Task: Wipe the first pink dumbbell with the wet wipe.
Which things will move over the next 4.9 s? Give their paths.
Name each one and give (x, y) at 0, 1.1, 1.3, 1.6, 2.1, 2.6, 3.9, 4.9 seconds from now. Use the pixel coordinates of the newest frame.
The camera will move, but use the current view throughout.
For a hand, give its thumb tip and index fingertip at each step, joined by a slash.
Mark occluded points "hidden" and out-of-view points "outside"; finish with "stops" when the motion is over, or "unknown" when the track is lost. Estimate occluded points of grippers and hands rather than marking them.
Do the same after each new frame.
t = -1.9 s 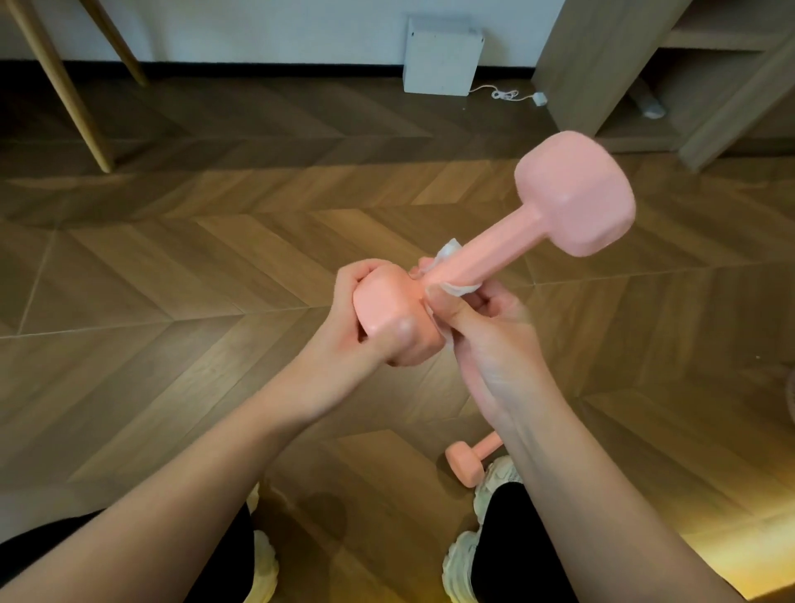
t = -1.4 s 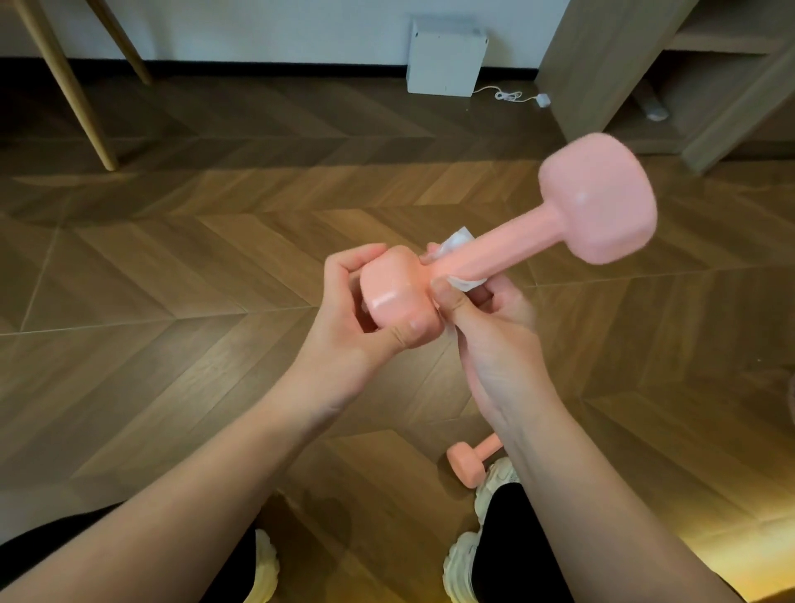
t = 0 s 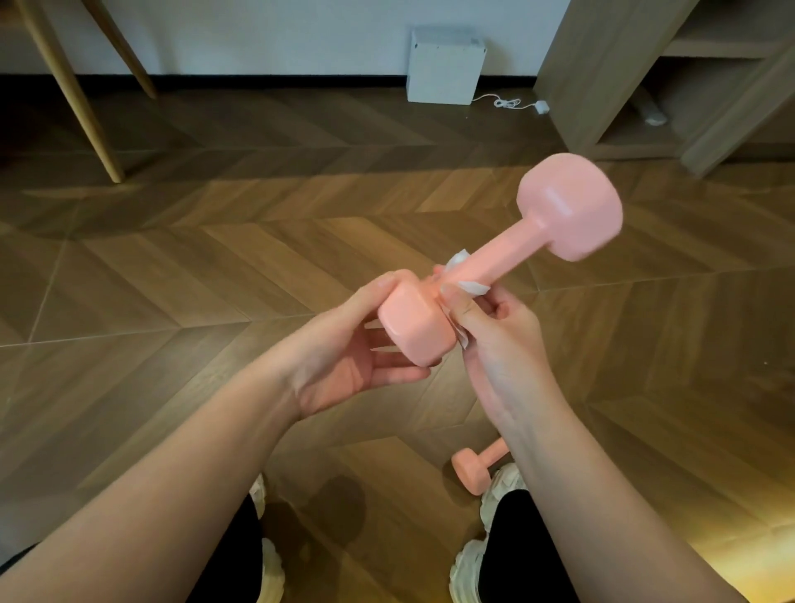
pink dumbbell: (494, 260) (484, 287) (470, 287) (479, 287) (478, 298) (481, 300) (482, 303) (476, 306)
white wet wipe: (465, 276) (501, 280) (491, 278) (493, 275) (490, 294) (496, 297) (490, 297) (494, 302)
left hand: (402, 278)/(422, 300) (405, 306)/(434, 335) (379, 285)/(447, 346) (429, 336)/(410, 311) (433, 391)/(408, 262) (436, 393)/(420, 289) (430, 381)/(424, 283) (425, 333)/(421, 302)
right hand: (449, 286)/(450, 263) (535, 247)/(497, 233) (513, 253)/(494, 229) (514, 254)/(487, 238) (479, 268)/(480, 262) (490, 267)/(494, 266) (482, 277)/(492, 271) (494, 268)/(482, 274)

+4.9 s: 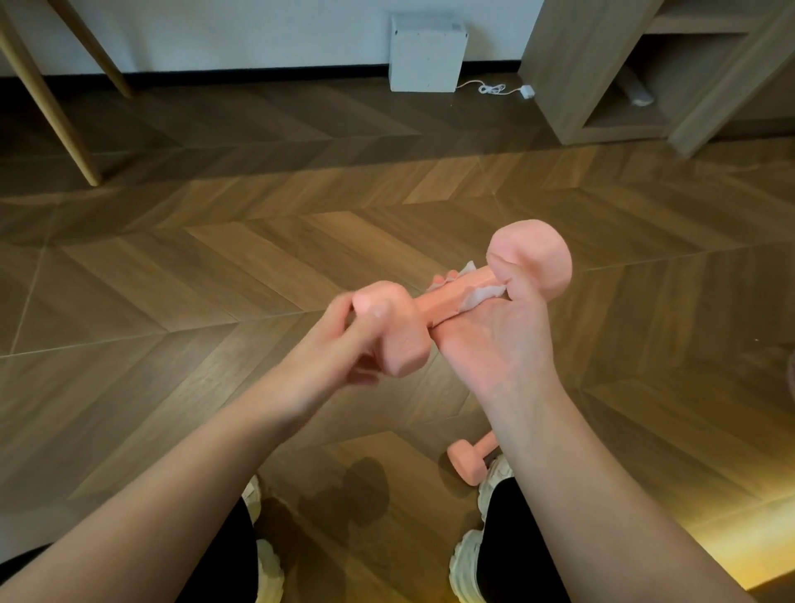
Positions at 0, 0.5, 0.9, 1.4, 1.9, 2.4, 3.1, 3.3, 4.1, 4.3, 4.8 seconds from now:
pink dumbbell: (456, 296) (458, 299) (456, 300) (457, 298) (453, 300) (442, 304) (425, 280) (421, 274) (421, 341) (417, 338) (412, 338)
white wet wipe: (476, 291) (477, 295) (473, 299) (474, 297) (468, 298) (466, 292) (450, 287) (467, 308) (432, 334) (427, 329) (421, 329)
left hand: (401, 326)/(401, 295) (407, 335)/(393, 277) (413, 376)/(406, 288) (407, 343)/(385, 271) (409, 322)/(400, 301) (414, 359)/(392, 295) (401, 303)/(390, 291) (405, 297)/(386, 286) (419, 361)/(396, 336) (416, 359)/(392, 335) (412, 360)/(388, 340)
right hand: (473, 255)/(463, 263) (473, 257)/(463, 268) (469, 262)/(460, 274) (469, 260)/(466, 272) (462, 263)/(461, 277) (457, 281)/(455, 273) (442, 274)/(436, 276) (466, 300)/(466, 304) (434, 328)/(433, 329) (428, 323)/(428, 325) (420, 324)/(421, 324)

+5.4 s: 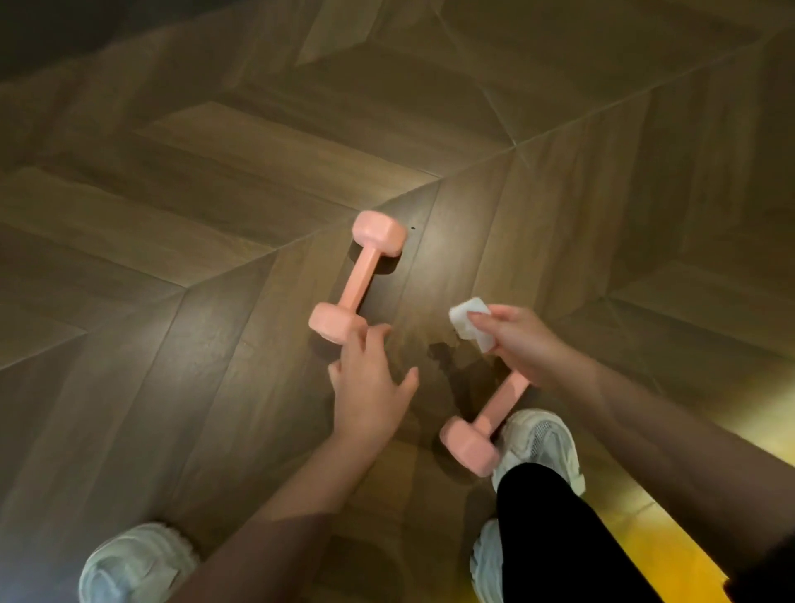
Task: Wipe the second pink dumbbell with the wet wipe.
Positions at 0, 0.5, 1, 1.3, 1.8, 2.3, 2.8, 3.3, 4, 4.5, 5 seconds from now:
pink dumbbell: (501, 404) (507, 397) (459, 396) (362, 393) hidden hidden hidden outside hidden hidden hidden
white wet wipe: (471, 321) (500, 342) (472, 340) (414, 317) hidden hidden hidden hidden hidden hidden hidden
left hand: (415, 366)/(392, 326) (508, 408)/(490, 407) (462, 403)/(457, 401) (376, 392)/(358, 385) unknown
right hand: (468, 318)/(461, 319) (501, 337)/(489, 338) (474, 335)/(462, 332) (417, 314)/(395, 323) unknown

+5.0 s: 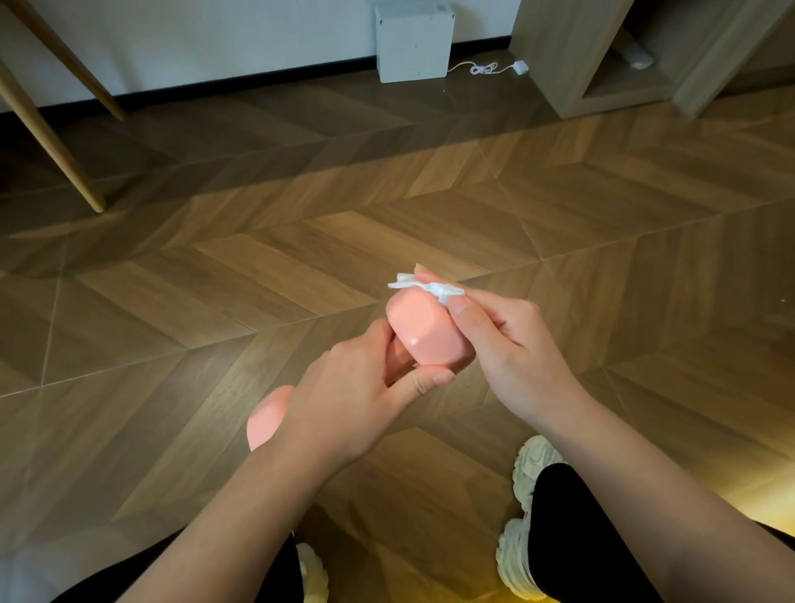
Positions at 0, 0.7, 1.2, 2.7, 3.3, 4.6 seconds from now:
white wet wipe: (427, 287) (439, 279) (440, 272) (438, 289) (436, 278) (420, 301)
left hand: (450, 367)/(411, 335) (435, 355)/(408, 334) (444, 358)/(415, 330) (393, 294)/(397, 341) (433, 349)/(414, 364) (440, 364)/(404, 347)
right hand: (454, 295)/(414, 301) (457, 292)/(416, 291) (460, 290)/(422, 277) (454, 299)/(417, 289) (458, 294)/(420, 290) (443, 304)/(402, 297)

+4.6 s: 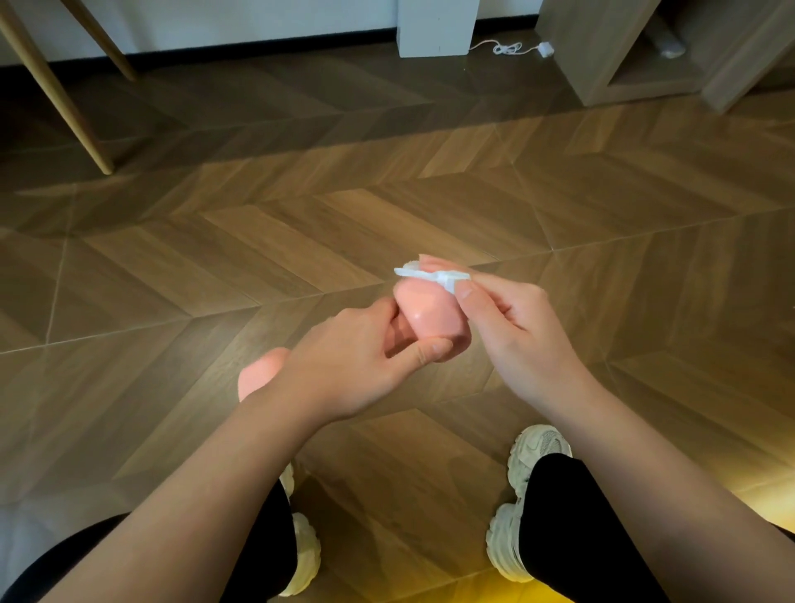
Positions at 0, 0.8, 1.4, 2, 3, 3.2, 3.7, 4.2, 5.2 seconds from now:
pink dumbbell: (354, 346) (369, 325) (330, 278) (305, 290) (302, 288) (297, 283) (293, 282) (290, 285) (299, 292)
white wet wipe: (435, 276) (463, 303) (441, 274) (400, 316) (390, 315) (397, 292) (399, 289) (390, 291) (386, 311)
left hand: (452, 341)/(413, 324) (433, 361)/(394, 319) (348, 224)/(338, 252) (319, 248)/(304, 272) (312, 240)/(294, 267) (308, 237)/(289, 262) (300, 237)/(283, 262) (291, 239)/(277, 265) (296, 232)/(291, 268)
right hand: (458, 280)/(416, 271) (416, 328)/(423, 315) (403, 302)/(399, 288) (354, 375)/(385, 284) (357, 371)/(377, 285) (352, 371)/(370, 268) (353, 359)/(383, 259) (362, 347)/(392, 260) (363, 373)/(364, 273)

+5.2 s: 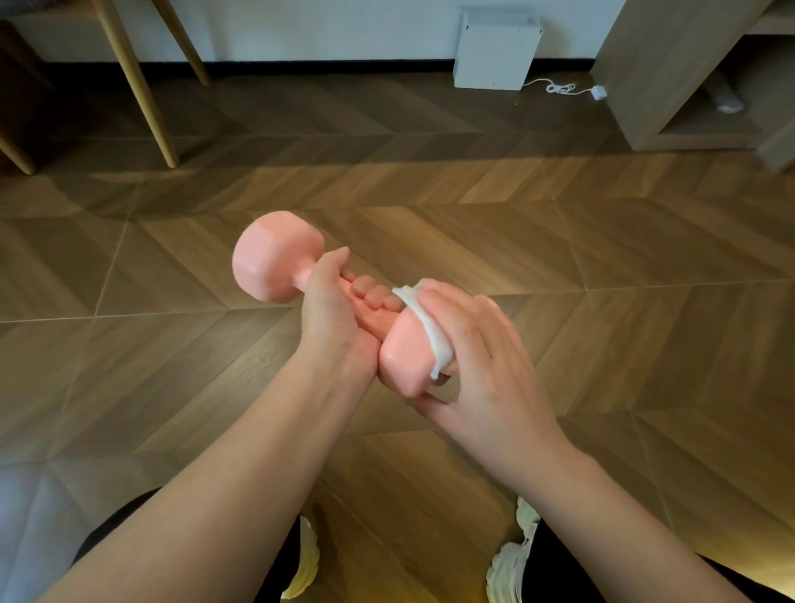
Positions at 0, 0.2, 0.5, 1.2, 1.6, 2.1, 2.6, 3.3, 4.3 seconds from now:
white wet wipe: (430, 332) (426, 328) (437, 322) (445, 310) (448, 305) (445, 312) (438, 327) (442, 324) (412, 339)
left hand: (353, 246)/(345, 280) (343, 253)/(334, 282) (349, 257)/(338, 280) (354, 261)/(340, 283) (353, 262)/(339, 284) (361, 264)/(347, 285) (362, 261)/(346, 283) (373, 256)/(363, 278) (367, 267)/(346, 288)
right hand: (399, 388)/(415, 293) (384, 391)/(409, 290) (389, 393)/(419, 287) (388, 403)/(417, 287) (389, 407)/(413, 291) (393, 411)/(415, 294) (393, 397)/(423, 289) (404, 389)/(422, 292) (388, 407)/(403, 303)

